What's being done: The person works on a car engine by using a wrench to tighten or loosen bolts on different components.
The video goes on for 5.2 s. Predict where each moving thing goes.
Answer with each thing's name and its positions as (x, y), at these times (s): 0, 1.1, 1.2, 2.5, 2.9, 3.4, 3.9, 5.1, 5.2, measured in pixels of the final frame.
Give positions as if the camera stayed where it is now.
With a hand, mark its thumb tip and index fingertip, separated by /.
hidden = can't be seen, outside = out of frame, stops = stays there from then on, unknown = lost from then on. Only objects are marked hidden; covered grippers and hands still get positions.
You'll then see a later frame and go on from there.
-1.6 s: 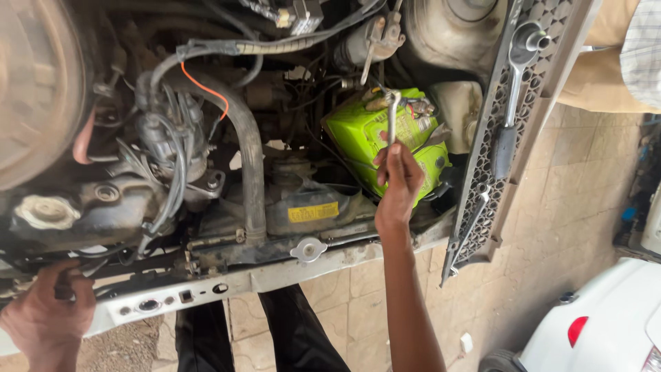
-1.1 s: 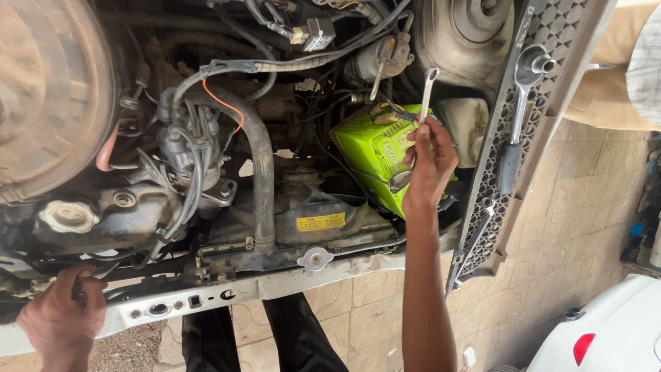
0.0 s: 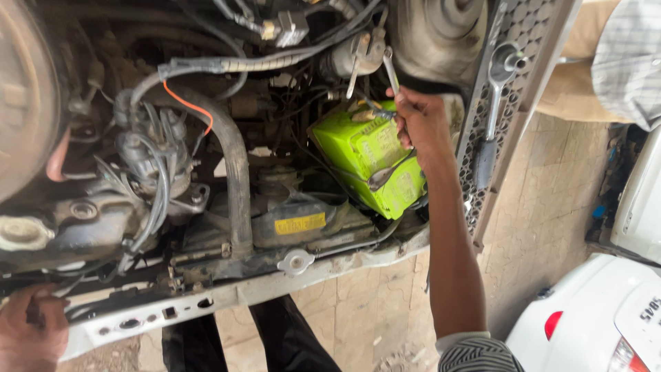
small silver combination wrench: (395, 85) (354, 81) (354, 81) hidden (201, 278) (37, 309) outside outside outside
left hand: (45, 297)/(53, 298) (36, 301)/(48, 302) (36, 301)/(47, 302) (32, 321)/(39, 315) (25, 327)/(35, 323) (19, 333)/(23, 327) (13, 334)/(14, 332) stops
right hand: (398, 95)/(387, 92) (349, 103)/(347, 90) (347, 104)/(336, 106) (348, 190)/(320, 193) (237, 270)/(238, 272) (114, 275)/(124, 272) (48, 245)/(68, 238) (68, 253)/(85, 238) (71, 259)/(88, 245)

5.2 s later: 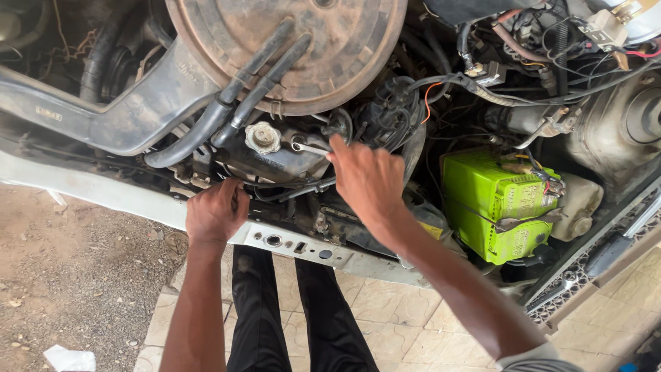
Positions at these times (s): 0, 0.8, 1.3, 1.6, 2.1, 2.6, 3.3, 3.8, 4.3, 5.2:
small silver combination wrench: (326, 153) (389, 230) (410, 265) (479, 305) (597, 289) (563, 287) (556, 281) stops
long silver double-ended ring wrench: (539, 299) (539, 299) (539, 299) (539, 299) (539, 299) (539, 299) (579, 371) outside (392, 326) (359, 265)
left hand: (239, 187)/(237, 185) (241, 189)/(238, 186) (245, 190)/(244, 192) (237, 187)/(238, 188) (228, 178)/(230, 182) (227, 183)/(229, 185) (226, 170)/(226, 179) (228, 173)/(226, 181) (235, 170)/(234, 177) (236, 173)/(236, 179)
right hand: (331, 152)/(342, 148) (396, 235)/(392, 243) (412, 280)/(392, 295) (458, 309)/(443, 299) (587, 296)/(576, 289) (546, 285)/(549, 292) (508, 339)/(501, 323) (397, 353)/(376, 339) (396, 332)/(379, 334) (363, 271)/(349, 286)

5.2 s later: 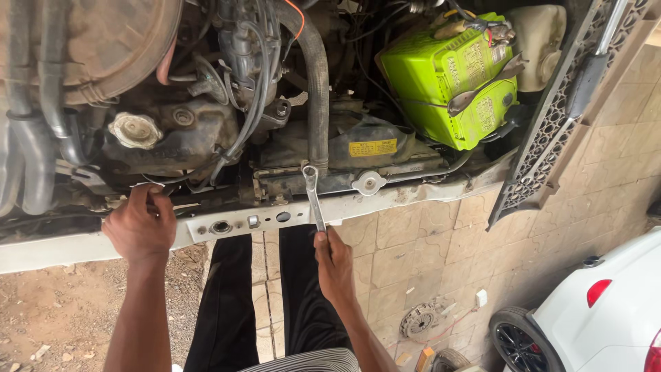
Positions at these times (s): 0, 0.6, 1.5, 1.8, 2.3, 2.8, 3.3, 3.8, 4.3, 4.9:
long silver double-ended ring wrench: (320, 224) (313, 221) (322, 181) (325, 158) (336, 130) (296, 158) (323, 112) (251, 181) (185, 216) (160, 201)
right hand: (321, 230)/(317, 250) (316, 223)/(312, 247) (340, 180)/(334, 203) (338, 155)/(350, 179) (342, 123)/(367, 146) (319, 144)/(321, 168) (348, 111)/(367, 123) (301, 173)/(295, 199) (235, 221)/(232, 235) (195, 196)/(187, 221)

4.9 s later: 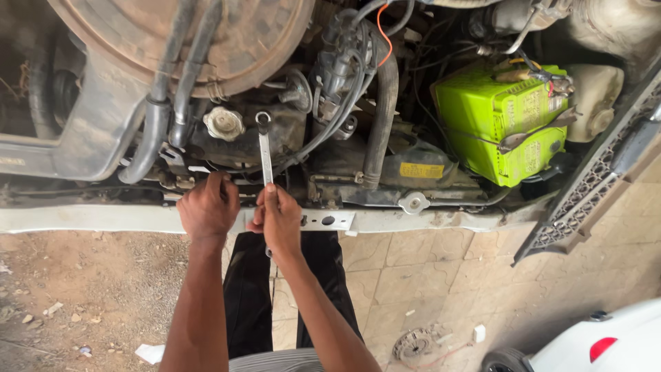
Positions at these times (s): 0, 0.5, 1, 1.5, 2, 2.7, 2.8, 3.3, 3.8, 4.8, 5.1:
long silver double-ended ring wrench: (268, 184) (332, 206) (460, 170) (453, 118) (470, 130) (415, 220) (406, 211) (426, 150) (399, 180) (387, 183) (379, 185)
right hand: (271, 183)/(258, 205) (334, 216)/(323, 237) (442, 171)/(443, 163) (436, 110)/(434, 108) (483, 132)/(443, 141) (421, 230)/(407, 213) (420, 227)/(412, 206) (434, 157)/(423, 144) (401, 187)/(396, 170) (386, 190)/(383, 172) (381, 197)/(384, 177)

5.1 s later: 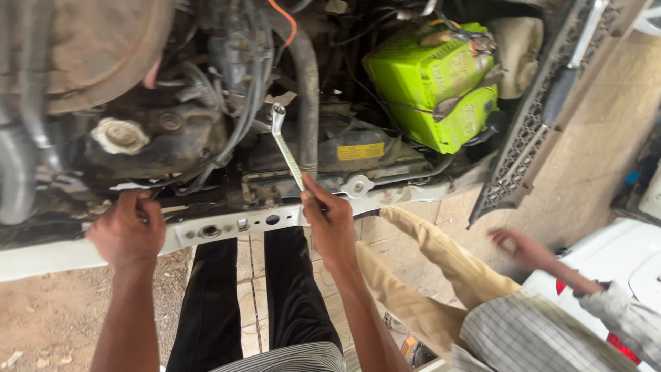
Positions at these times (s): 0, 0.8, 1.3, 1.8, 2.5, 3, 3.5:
long silver double-ended ring wrench: (304, 186) (513, 168) (529, 152) (519, 141) stops
left hand: (136, 194)/(142, 200) (133, 195)/(139, 201) (134, 189)/(136, 197) (132, 187)/(138, 192) (129, 187)/(135, 190) stops
right hand: (306, 199)/(309, 177) (510, 185)/(492, 186) (529, 158)/(525, 155) (517, 153)/(520, 147) (511, 154)/(513, 148) stops

